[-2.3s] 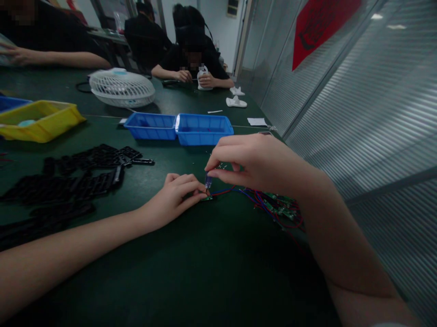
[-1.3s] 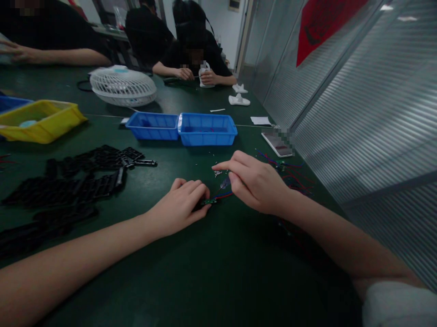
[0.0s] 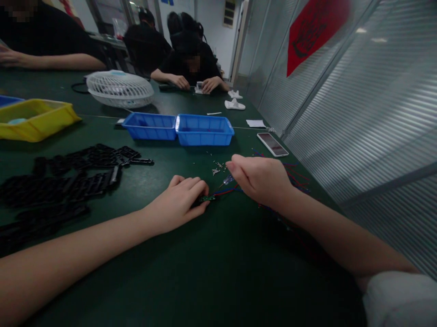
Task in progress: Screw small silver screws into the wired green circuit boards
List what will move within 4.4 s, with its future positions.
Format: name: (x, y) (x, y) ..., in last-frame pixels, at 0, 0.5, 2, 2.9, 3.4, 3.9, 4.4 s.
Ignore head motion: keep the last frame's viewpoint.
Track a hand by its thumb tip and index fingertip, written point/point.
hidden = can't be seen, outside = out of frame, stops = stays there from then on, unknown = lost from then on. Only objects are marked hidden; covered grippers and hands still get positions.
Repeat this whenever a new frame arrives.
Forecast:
small screwdriver with translucent blue handle: (229, 180) (221, 173) (230, 180) (221, 172) (231, 182) (223, 174) (220, 172)
right hand: (228, 166)/(237, 173) (230, 168)/(228, 164) (227, 169)/(238, 175) (234, 166)/(228, 162) (229, 169)/(241, 177) (232, 169)/(225, 162) (232, 164)/(223, 159)

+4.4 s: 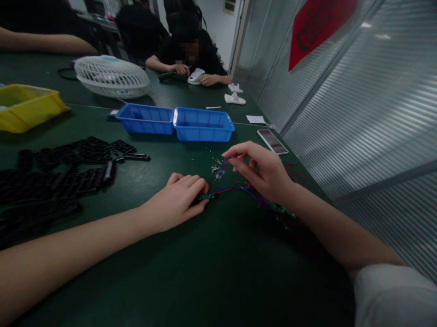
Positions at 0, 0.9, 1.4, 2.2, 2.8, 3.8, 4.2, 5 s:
small screwdriver with translucent blue handle: (221, 172) (231, 177) (222, 169) (228, 176) (225, 178) (231, 176) (224, 174) (232, 179)
right hand: (234, 164)/(225, 157) (236, 167)/(229, 172) (234, 167)/(226, 157) (231, 167)/(241, 170) (234, 169)/(226, 160) (234, 165)/(241, 174) (233, 167)/(229, 158) (232, 164)/(243, 174)

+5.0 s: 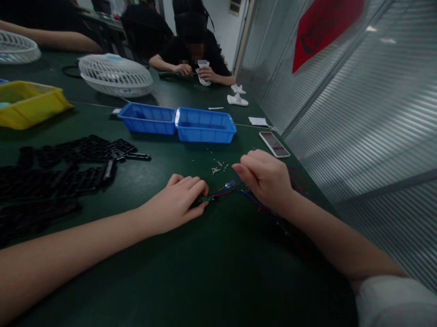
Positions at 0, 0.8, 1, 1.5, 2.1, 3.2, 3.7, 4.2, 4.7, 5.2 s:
small screwdriver with translucent blue handle: (232, 183) (228, 185) (229, 183) (220, 185) (222, 186) (231, 180) (220, 177) (224, 175) (229, 179) (222, 176)
right hand: (233, 168)/(244, 178) (227, 180)/(219, 182) (229, 181)/(219, 176) (220, 179)/(212, 173) (220, 180)/(219, 180) (236, 172)/(233, 178) (229, 176)/(225, 166) (230, 165)/(231, 166) (236, 168)/(222, 163) (236, 172)/(229, 167)

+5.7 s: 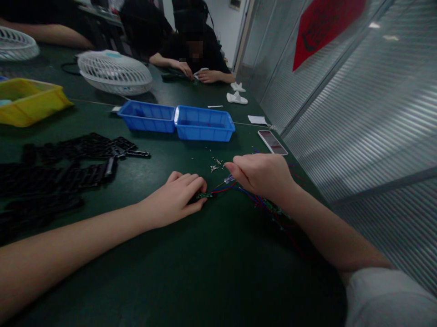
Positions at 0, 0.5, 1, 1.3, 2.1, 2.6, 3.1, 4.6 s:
small screwdriver with translucent blue handle: (230, 179) (221, 185) (220, 175) (218, 173) (226, 177) (228, 185) (221, 178) (220, 169)
right hand: (228, 166)/(240, 171) (222, 185)/(221, 178) (232, 172)/(212, 158) (229, 170)/(223, 160) (232, 171)/(225, 164) (223, 175)/(240, 184) (224, 174)/(225, 168) (233, 163)/(226, 160)

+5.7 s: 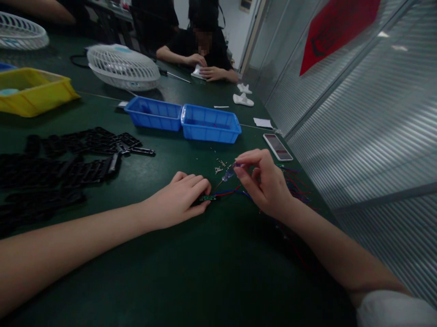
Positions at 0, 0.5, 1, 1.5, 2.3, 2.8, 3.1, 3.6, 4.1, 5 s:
small screwdriver with translucent blue handle: (229, 174) (232, 180) (234, 181) (227, 176) (236, 177) (226, 175) (228, 178) (236, 180) (231, 178) (235, 182)
right hand: (239, 174)/(237, 163) (240, 169)/(240, 168) (240, 176)/(232, 167) (241, 173)/(234, 165) (243, 171)/(227, 163) (239, 177)/(231, 163) (241, 172)/(235, 166) (240, 171)/(241, 176) (238, 176)/(237, 165) (237, 173)/(244, 179)

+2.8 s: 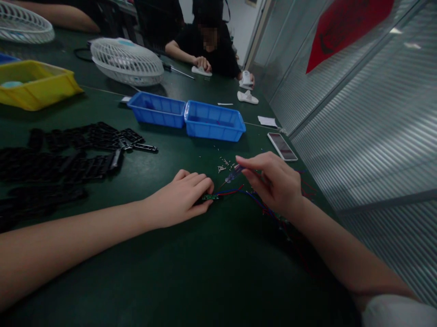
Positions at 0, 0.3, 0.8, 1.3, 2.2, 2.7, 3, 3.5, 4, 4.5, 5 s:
small screwdriver with translucent blue handle: (232, 175) (234, 178) (241, 180) (236, 178) (240, 182) (234, 183) (231, 179) (230, 178) (241, 181) (236, 179) (238, 176)
right hand: (245, 177)/(238, 163) (247, 173)/(241, 166) (246, 172)/(246, 176) (244, 176)/(243, 165) (243, 173)/(249, 180) (236, 185)/(239, 171) (238, 183)/(233, 164) (245, 172)/(238, 163) (245, 170)/(248, 178) (246, 179)/(242, 169) (248, 168)/(248, 168)

